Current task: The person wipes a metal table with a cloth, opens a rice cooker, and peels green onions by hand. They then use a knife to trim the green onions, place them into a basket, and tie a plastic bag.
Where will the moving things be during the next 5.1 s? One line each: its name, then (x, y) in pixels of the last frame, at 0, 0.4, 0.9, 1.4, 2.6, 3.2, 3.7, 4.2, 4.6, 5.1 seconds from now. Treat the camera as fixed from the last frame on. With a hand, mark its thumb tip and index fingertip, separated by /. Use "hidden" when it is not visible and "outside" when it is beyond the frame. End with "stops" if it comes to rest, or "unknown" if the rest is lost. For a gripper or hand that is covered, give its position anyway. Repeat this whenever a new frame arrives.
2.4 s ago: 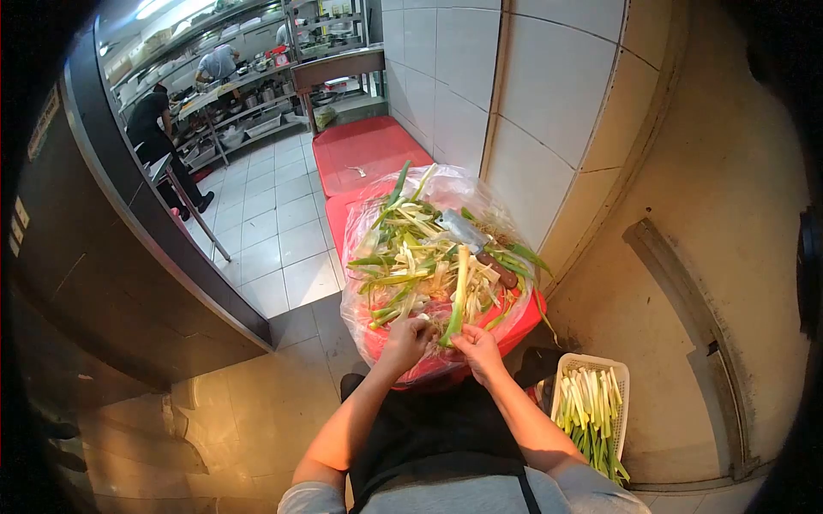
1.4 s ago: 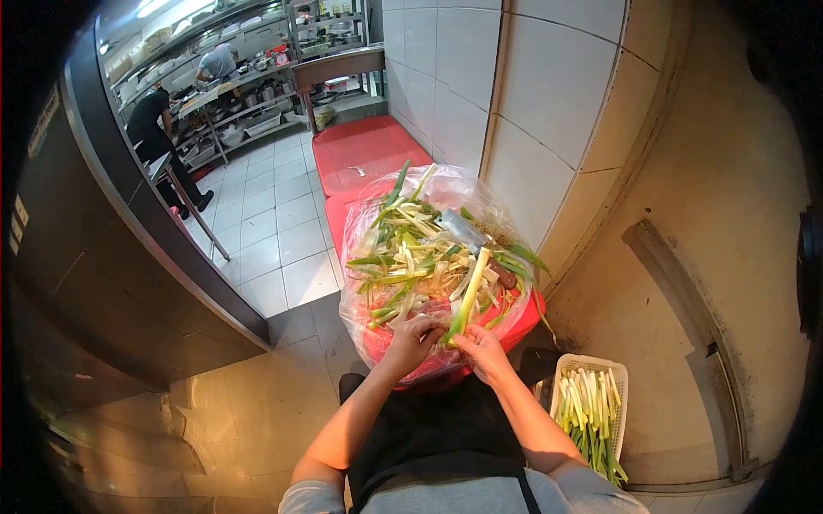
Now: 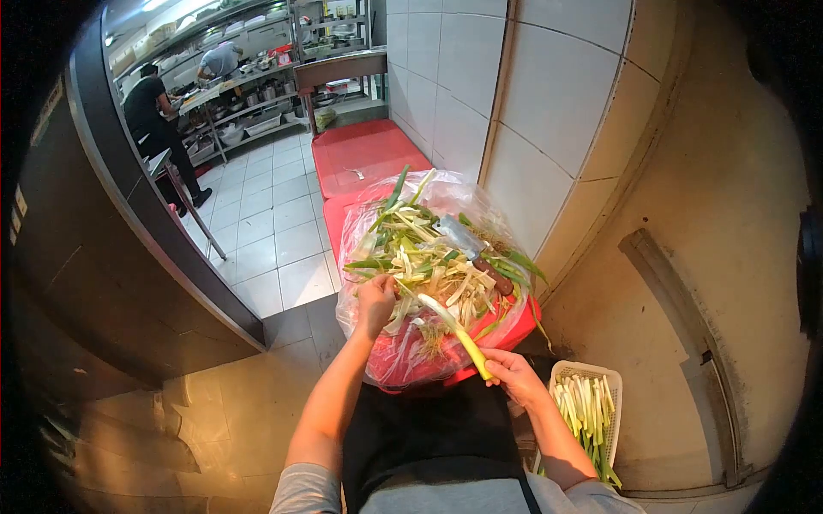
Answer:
long curved green onion: (463, 334) (491, 342) (456, 339) (474, 344) (613, 378) hidden hidden hidden hidden hidden
short green onion stalk: hidden hidden hidden hidden hidden hidden hidden hidden (409, 304) (449, 288)
left hand: (392, 278)/(396, 283) (396, 289)/(396, 274) (453, 322)/(453, 322) (392, 265)/(397, 268) (408, 319)/(404, 301) (394, 306)/(396, 286) (383, 261)/(383, 251) (386, 311)/(384, 309) (393, 303)/(393, 307) (406, 300)/(414, 279)
right hand: (487, 363)/(475, 353) (516, 372)/(505, 363) (478, 360)/(468, 351) (506, 374)/(493, 364) (605, 393)/(615, 388) (484, 319)/(489, 300) (452, 314)/(450, 299) (441, 324)/(438, 320) (403, 321)/(400, 314) (450, 314)/(443, 299)

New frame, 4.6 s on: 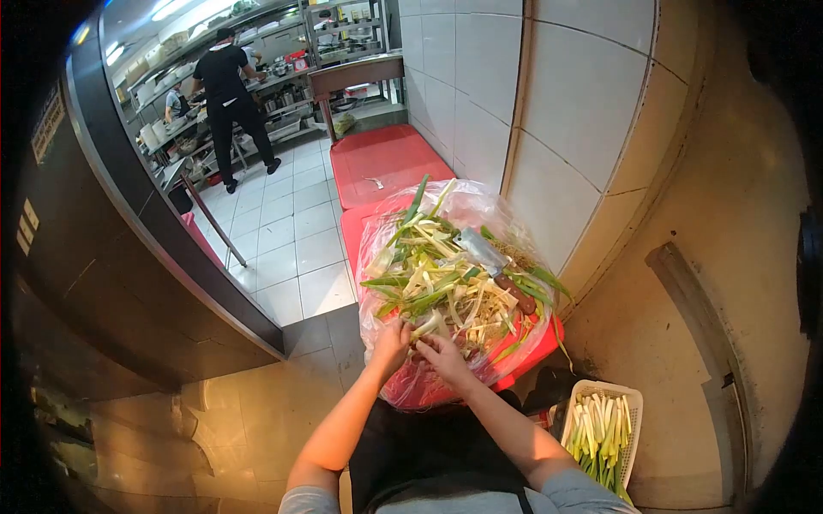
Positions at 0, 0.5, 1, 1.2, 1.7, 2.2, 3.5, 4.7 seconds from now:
short green onion stalk: (426, 326) (466, 314) (472, 330) (474, 336) (480, 354) (489, 351) (472, 370) (531, 337)
left hand: (408, 326)/(409, 330) (421, 325)/(430, 304) (462, 359)/(479, 349) (463, 353)/(467, 346) (369, 281)/(380, 287) (458, 330)/(461, 317) (448, 329)/(454, 316) (448, 333)/(454, 338)
right hand: (418, 345)/(416, 336) (467, 341)/(460, 325) (481, 354)/(466, 341) (478, 357)/(468, 334) (517, 372)/(498, 352) (517, 372)/(501, 350) (495, 391)/(482, 377) (527, 345)/(517, 341)

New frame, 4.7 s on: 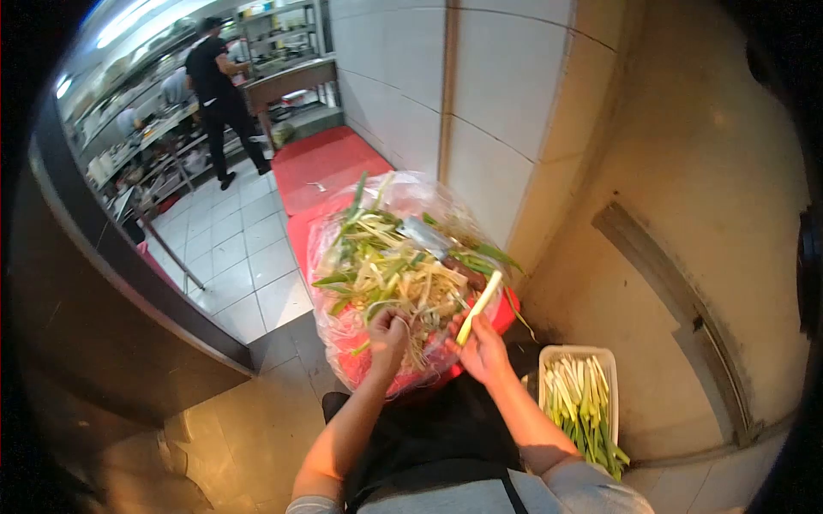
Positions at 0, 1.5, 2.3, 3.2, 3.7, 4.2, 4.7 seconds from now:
short green onion stalk: (480, 306) (567, 350) stops
short green onion stalk: hidden (398, 311) (402, 325) (460, 321) (434, 350) (545, 371) hidden
left hand: (400, 316)/(405, 319) (392, 328)/(401, 322) (407, 315)/(408, 313) (376, 288)/(371, 278) (405, 313)/(407, 303) (419, 343)/(423, 335) (404, 354)/(406, 351)
right hand: (478, 315)/(468, 313) (400, 343)/(401, 337) (422, 335)/(422, 345) (484, 350)/(476, 363) (450, 362)/(443, 381) (539, 373)/(541, 365) (553, 345)/(556, 335)

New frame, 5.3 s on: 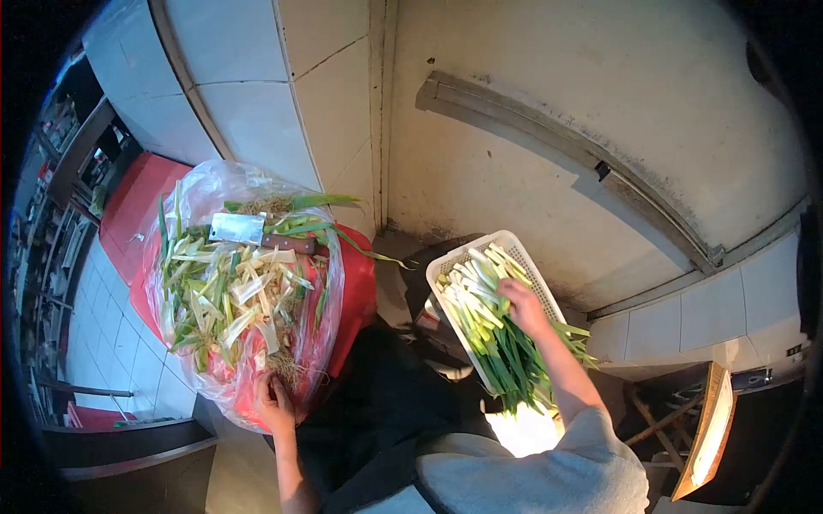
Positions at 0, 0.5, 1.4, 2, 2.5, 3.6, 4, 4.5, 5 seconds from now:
thin green onion stalk: hidden hidden hidden hidden hidden hidden (223, 354) (218, 352) (193, 357)
left hand: (274, 379)/(273, 374) (275, 382)/(276, 377) (273, 383)/(270, 378) (272, 384)/(270, 379) (270, 385)/(268, 378) (208, 363)/(198, 351) (221, 366)/(236, 367) (221, 361)/(243, 361) (191, 364)/(204, 353)
right hand: (511, 303)/(498, 292) (461, 308)/(461, 290) (238, 325)/(234, 300) (231, 285)/(218, 276) (251, 295)/(243, 292) (222, 332)/(238, 344) (227, 344)/(223, 343) (221, 346)/(226, 343) (214, 316)/(219, 303)

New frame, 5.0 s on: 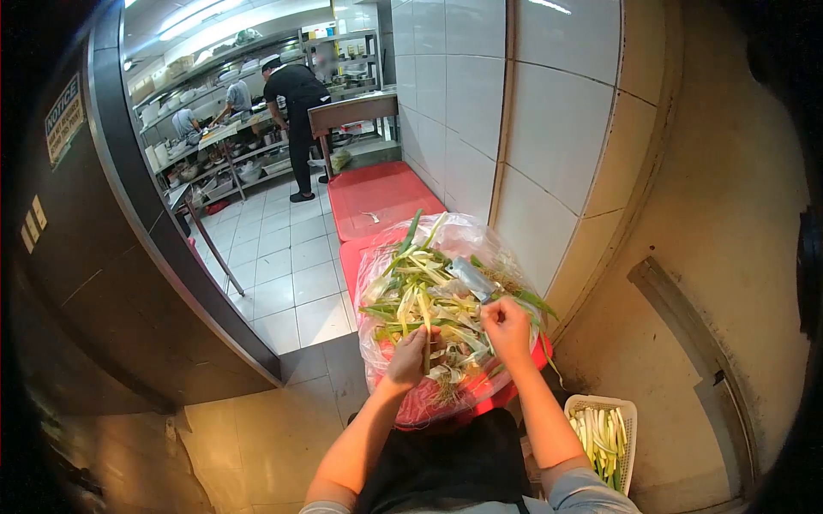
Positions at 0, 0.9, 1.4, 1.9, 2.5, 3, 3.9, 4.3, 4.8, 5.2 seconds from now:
thin green onion stalk: (427, 324) (448, 352) (444, 353) (481, 380) (579, 421) hidden hidden hidden hidden hidden
cleaver with wooden handle: (486, 296) (486, 296) (486, 296) (486, 296) (486, 296) (487, 293) (602, 459) (607, 450) stops
clear plastic bag of onion scraps: (447, 319) (447, 319) (447, 319) (447, 319) (447, 319) (447, 319) (447, 319) (447, 319) (447, 314) (431, 314)
left hand: (422, 325)/(436, 328) (439, 365)/(447, 377) (446, 369)/(442, 357) (461, 396)/(454, 404) (425, 385)/(427, 367) (426, 386)/(427, 376) (460, 339)/(451, 328) (411, 324)/(413, 310) (364, 337)/(360, 340) (347, 306)/(346, 303)
right hand: (480, 314)/(486, 310) (498, 284)/(487, 287) (441, 342)/(439, 350) (511, 335)/(500, 353) (575, 417)/(588, 404) (495, 318)/(500, 302) (587, 479)/(602, 470) (577, 402)/(585, 400) (529, 307)/(533, 298) (490, 340)/(489, 331)

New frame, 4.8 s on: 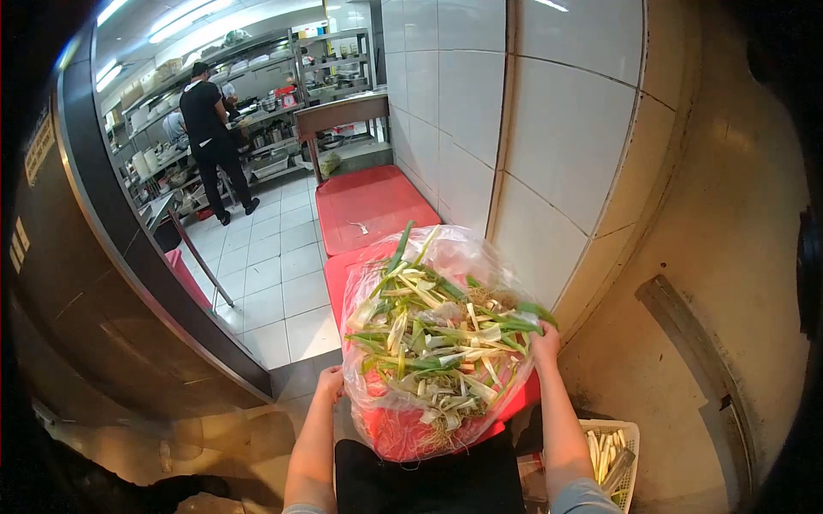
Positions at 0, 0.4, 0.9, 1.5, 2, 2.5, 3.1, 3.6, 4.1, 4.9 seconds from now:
clear plastic bag of onion scraps: (440, 341) (421, 347) (423, 350) (432, 352) (425, 332) (438, 352) (425, 325) (401, 301) (412, 310) (420, 315)
left hand: (350, 366)/(347, 368) (327, 344)/(325, 340) (249, 337)/(249, 331) (270, 335)/(278, 312) (180, 281)/(189, 265) (242, 422)/(255, 394) (381, 393)/(388, 378) (298, 290)/(302, 280) (334, 226)/(339, 213) (363, 219)/(365, 218)
right hand: (530, 334)/(535, 322) (487, 375)/(486, 363) (565, 289)/(565, 290) (565, 248)/(567, 230) (684, 253)/(681, 238) (676, 318)/(671, 305) (446, 357)/(449, 332) (447, 322)/(460, 305) (426, 330)/(441, 313) (429, 336)/(441, 322)

